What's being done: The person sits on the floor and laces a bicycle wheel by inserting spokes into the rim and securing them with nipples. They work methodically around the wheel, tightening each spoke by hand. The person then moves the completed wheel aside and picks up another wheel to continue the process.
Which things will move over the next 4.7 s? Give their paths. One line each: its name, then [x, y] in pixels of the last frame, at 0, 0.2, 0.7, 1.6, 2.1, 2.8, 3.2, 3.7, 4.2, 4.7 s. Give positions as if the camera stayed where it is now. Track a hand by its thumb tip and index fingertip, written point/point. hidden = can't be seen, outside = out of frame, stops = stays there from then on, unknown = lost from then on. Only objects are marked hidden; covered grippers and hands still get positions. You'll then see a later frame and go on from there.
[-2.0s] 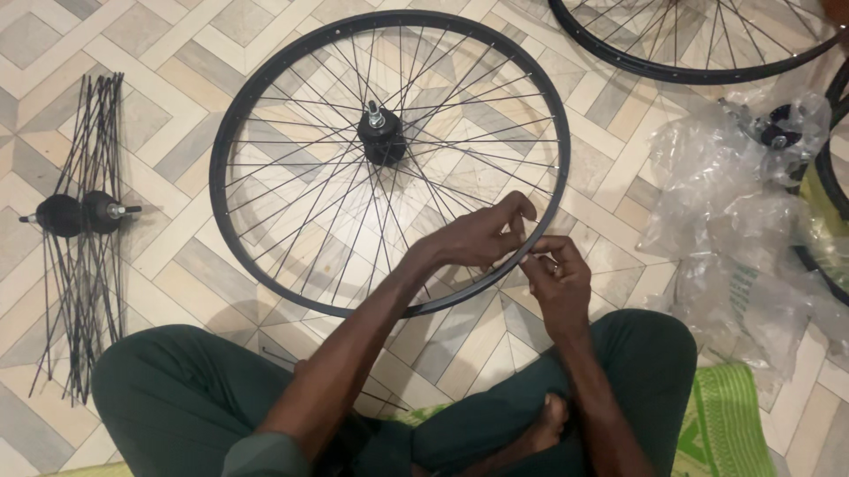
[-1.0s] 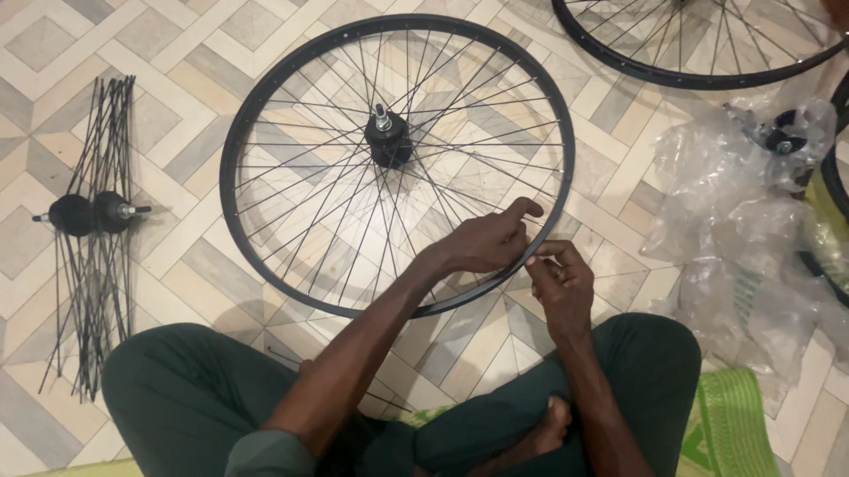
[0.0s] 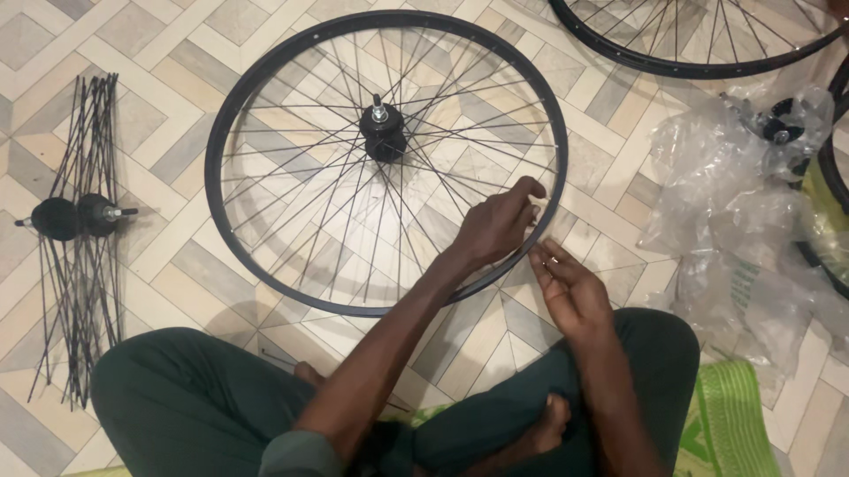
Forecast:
left hand: [536, 211]/[539, 195] [533, 221]/[529, 212] [517, 244]/[516, 241] [512, 249]/[517, 245] [526, 234]/[529, 229] [520, 237]/[525, 235] [525, 235]/[524, 225] [534, 235]/[534, 221] [523, 232]/[529, 218] [524, 233]/[532, 215]
right hand: [553, 257]/[545, 242] [544, 253]/[539, 240] [558, 243]/[548, 234] [547, 246]/[544, 237] [542, 244]/[548, 237] [539, 248]/[545, 244] [534, 250]/[538, 242] [530, 254]/[535, 246] stops

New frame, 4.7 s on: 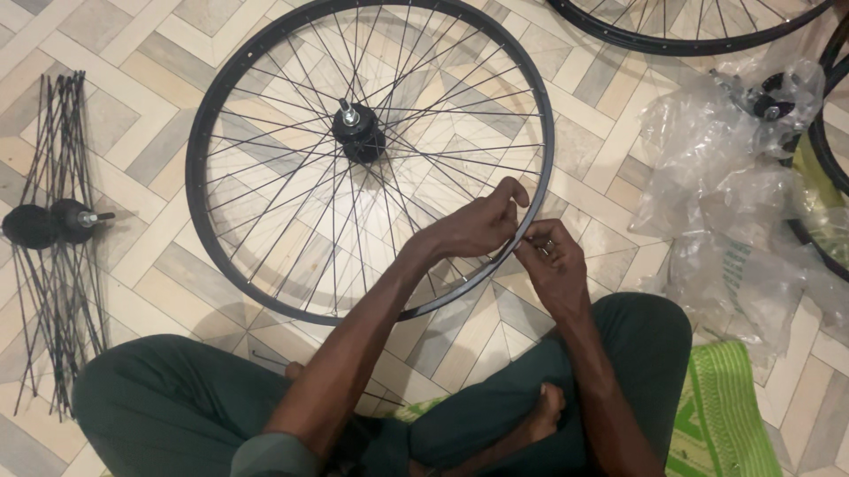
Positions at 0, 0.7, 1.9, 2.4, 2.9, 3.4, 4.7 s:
black spoked bicycle wheel: [370, 158] [370, 158] [370, 157] [369, 161] [356, 169] [370, 162] outside
left hand: [513, 222]/[521, 203] [513, 221]/[514, 208] [510, 221]/[519, 205] [508, 226]/[520, 202] [320, 184]/[313, 151] [201, 211]/[184, 194] [299, 200]/[286, 196]
right hand: [516, 245]/[524, 236] [517, 244]/[521, 236] [544, 243]/[542, 237] [551, 238]/[539, 233] [756, 349]/[756, 343] [739, 335]/[749, 328] outside

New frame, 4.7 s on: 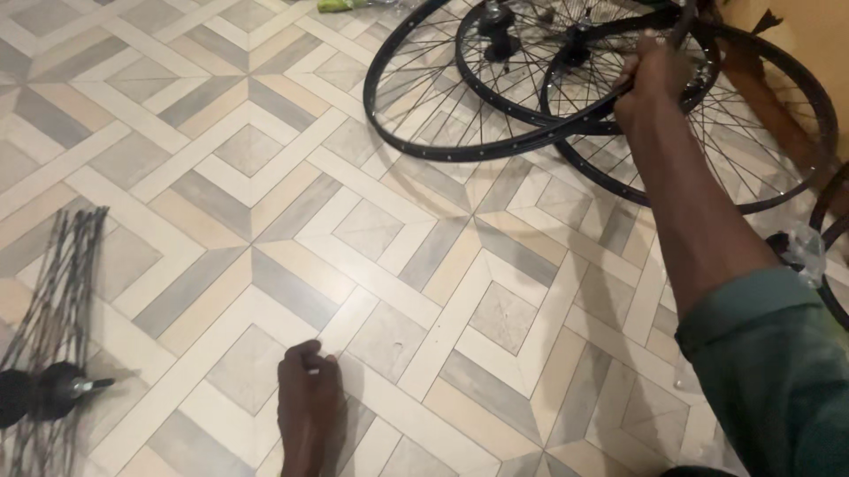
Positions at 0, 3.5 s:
left hand: [332, 356]/[314, 347] outside

